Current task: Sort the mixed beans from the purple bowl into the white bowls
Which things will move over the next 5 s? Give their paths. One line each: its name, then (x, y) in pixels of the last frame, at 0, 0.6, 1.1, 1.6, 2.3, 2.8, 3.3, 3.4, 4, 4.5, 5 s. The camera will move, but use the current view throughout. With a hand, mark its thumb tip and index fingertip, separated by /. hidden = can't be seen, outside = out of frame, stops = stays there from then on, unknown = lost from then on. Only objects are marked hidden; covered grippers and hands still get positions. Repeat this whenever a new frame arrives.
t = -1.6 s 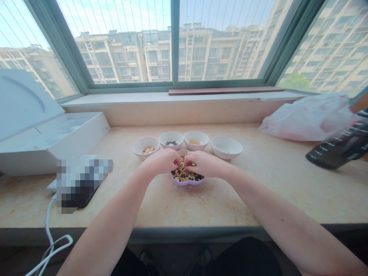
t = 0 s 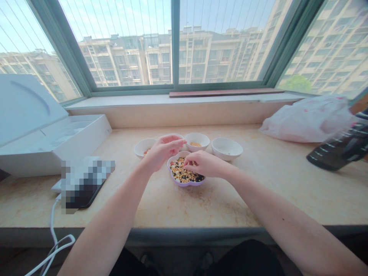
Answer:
pale peanut: (185, 142) (162, 140) hidden hidden hidden hidden hidden hidden hidden hidden hidden
yellow soybean: hidden hidden hidden hidden hidden (193, 142) (193, 142) (190, 145) (191, 143) (201, 138) hidden
left hand: (186, 142)/(184, 146) (162, 142)/(163, 144) (150, 151)/(149, 153) (154, 146)/(155, 148) (159, 145)/(160, 147) (173, 150)/(173, 153) (177, 153)/(175, 157) (177, 153)/(176, 157) (178, 157)/(179, 160) (184, 166)/(186, 169) (184, 167)/(186, 171)
right hand: (186, 167)/(187, 171) (189, 165)/(186, 169) (183, 175)/(179, 176) (185, 173)/(182, 178) (183, 170)/(185, 173) (192, 139)/(197, 154) (192, 140)/(195, 154) (187, 146)/(191, 156) (191, 145)/(190, 145) (205, 140)/(199, 141) (199, 143)/(196, 144)

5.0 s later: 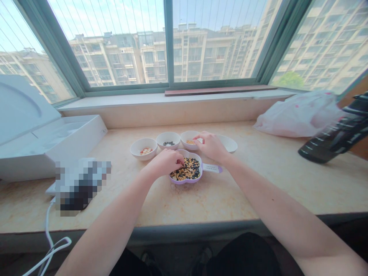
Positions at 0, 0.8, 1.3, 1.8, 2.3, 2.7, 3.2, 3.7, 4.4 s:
yellow soybean: hidden (175, 139) (150, 124) (162, 128) (182, 149) (179, 146) (194, 137) hidden hidden
left hand: (180, 166)/(183, 169) (179, 138)/(177, 148) (149, 120)/(166, 129) (166, 128)/(164, 135) (183, 153)/(183, 155) (183, 151)/(184, 146) (177, 154)/(178, 154) (179, 159)/(181, 161) (184, 169)/(187, 171)
right hand: (195, 141)/(192, 142) (190, 145)/(189, 146) (185, 149)/(184, 152) (185, 150)/(183, 153) (181, 153)/(185, 160) (181, 150)/(182, 156) (194, 138)/(193, 139) (199, 139)/(195, 138) (186, 147)/(185, 150)

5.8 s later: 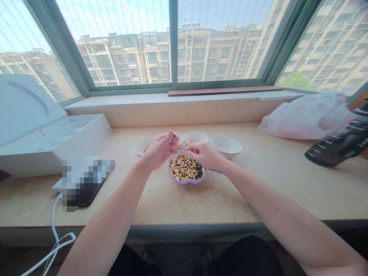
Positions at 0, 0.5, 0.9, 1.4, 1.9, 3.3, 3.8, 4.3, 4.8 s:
black bean: (174, 136) (182, 143) (186, 150) (175, 141) hidden hidden hidden hidden hidden
left hand: (174, 130)/(175, 142) (186, 145)/(181, 147) (186, 154)/(188, 157) (173, 142)/(176, 143) (168, 141)/(171, 138) (178, 149)/(181, 152) (178, 149)/(181, 151) (178, 148)/(180, 152) (178, 148)/(178, 152)
right hand: (187, 153)/(185, 156) (187, 153)/(185, 157) (187, 152)/(185, 156) (187, 154)/(185, 156) (187, 154)/(186, 156) (183, 168)/(179, 169) unknown

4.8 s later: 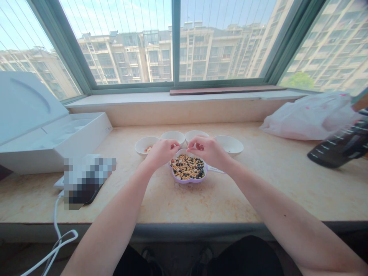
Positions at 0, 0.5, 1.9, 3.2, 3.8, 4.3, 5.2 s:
yellow soybean: (189, 149) (188, 145) (194, 140) hidden hidden hidden hidden
left hand: (180, 147)/(179, 151) (180, 148)/(180, 151) (179, 149)/(181, 152) (183, 166)/(184, 171) (184, 151)/(184, 155) (172, 127)/(172, 132) (173, 129)/(172, 134)
right hand: (188, 150)/(190, 152) (188, 145)/(188, 147) (194, 142)/(195, 143) (196, 143)/(194, 144) (195, 144)/(193, 144) (193, 145)/(191, 146) (189, 151)/(187, 154)

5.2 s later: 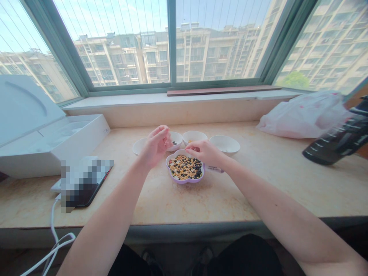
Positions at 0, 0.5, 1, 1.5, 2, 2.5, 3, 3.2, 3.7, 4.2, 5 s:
yellow soybean: (167, 129) (183, 148) (185, 149) (192, 140) hidden hidden hidden hidden hidden hidden hidden
black bean: hidden hidden hidden hidden hidden hidden hidden hidden (178, 136) (168, 132) (164, 127)
left hand: (170, 130)/(169, 135) (181, 148)/(181, 149) (183, 151)/(184, 152) (179, 148)/(180, 150) (181, 157)/(183, 159) (182, 163)/(189, 165) (182, 165)/(186, 169) (182, 163)/(187, 166) (180, 138)/(183, 134) (169, 126)/(170, 135) (164, 124)/(166, 130)
right hand: (187, 152)/(185, 155) (187, 152)/(185, 155) (184, 151)/(185, 156) (192, 141)/(192, 143) (200, 140)/(198, 140) (190, 145)/(189, 147) (189, 146)/(187, 149) (189, 146)/(188, 149) (188, 147)/(187, 151) stops

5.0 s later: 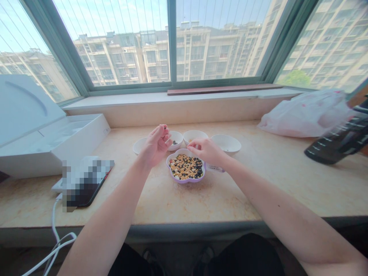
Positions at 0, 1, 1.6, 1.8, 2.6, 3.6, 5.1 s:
yellow soybean: hidden hidden hidden hidden (182, 155) (185, 148) (193, 138)
left hand: (164, 123)/(167, 129) (169, 140)/(173, 137) (173, 142)/(177, 140) (174, 143)/(179, 141) (177, 144)/(180, 143) (180, 147)/(182, 145) (179, 150)/(183, 147)
right hand: (189, 148)/(188, 152) (186, 155)/(184, 158) (183, 163)/(180, 167) (183, 162)/(180, 166) (183, 155)/(187, 157) (183, 149)/(189, 150) (192, 138)/(191, 139)

